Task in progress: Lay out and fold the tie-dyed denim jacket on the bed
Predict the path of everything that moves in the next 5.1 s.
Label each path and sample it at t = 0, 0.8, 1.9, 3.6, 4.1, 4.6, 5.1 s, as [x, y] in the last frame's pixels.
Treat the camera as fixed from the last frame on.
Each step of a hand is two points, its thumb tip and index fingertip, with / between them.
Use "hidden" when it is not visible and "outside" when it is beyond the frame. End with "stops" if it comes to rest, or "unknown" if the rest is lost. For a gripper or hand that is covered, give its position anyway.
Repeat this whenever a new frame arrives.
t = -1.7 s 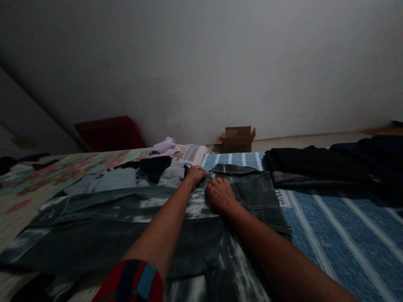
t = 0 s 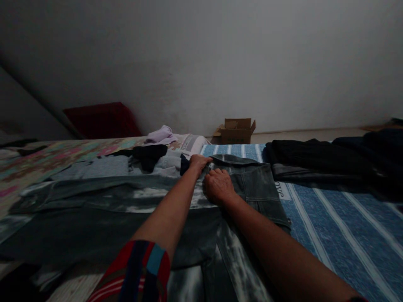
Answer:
tie-dyed denim jacket: [198, 221] [196, 222] [198, 222] [205, 229] [199, 225] [204, 224] [198, 221]
left hand: [213, 161]/[209, 161] [209, 157]/[206, 158] [210, 155]/[207, 158] [237, 154]/[235, 155] [238, 159]/[240, 160] [229, 162]/[229, 161] [202, 166]/[202, 169]
right hand: [206, 181]/[207, 183] [206, 182]/[207, 183] [207, 181]/[207, 182] [202, 182]/[203, 170] [204, 185]/[207, 185] unknown

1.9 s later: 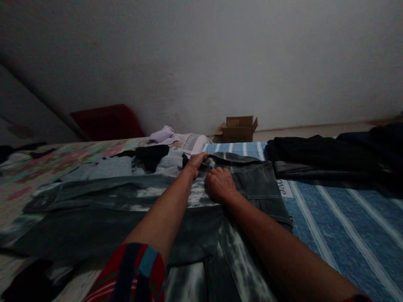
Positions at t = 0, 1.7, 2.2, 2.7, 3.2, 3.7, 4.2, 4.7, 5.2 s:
tie-dyed denim jacket: [200, 220] [208, 227] [202, 223] [207, 222] [201, 219] [200, 221] [201, 219] stops
left hand: [211, 153]/[209, 157] [239, 152]/[237, 153] [239, 157]/[242, 158] [230, 161]/[231, 160] [204, 165]/[204, 168] [209, 167]/[205, 168] [207, 164]/[203, 167] [208, 165]/[206, 165] [207, 165]/[205, 162]
right hand: [208, 180]/[209, 181] [204, 181]/[205, 168] [206, 184]/[209, 184] unknown

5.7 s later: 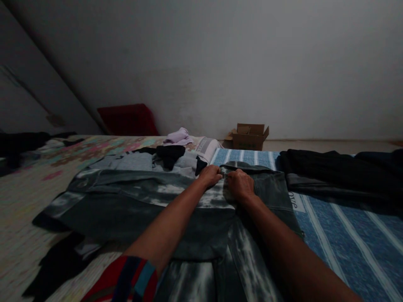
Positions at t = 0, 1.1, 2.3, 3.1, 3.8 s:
tie-dyed denim jacket: [211, 221] [212, 222] [210, 220] [207, 218] [202, 228]
left hand: [219, 176]/[220, 177] [228, 177]/[220, 178] [214, 178]/[215, 183] [185, 244]/[196, 232] [124, 259]/[125, 254]
right hand: [230, 177]/[228, 180] [239, 186]/[235, 177] [246, 190]/[243, 192] [245, 193]/[240, 189] [256, 251]/[248, 250]

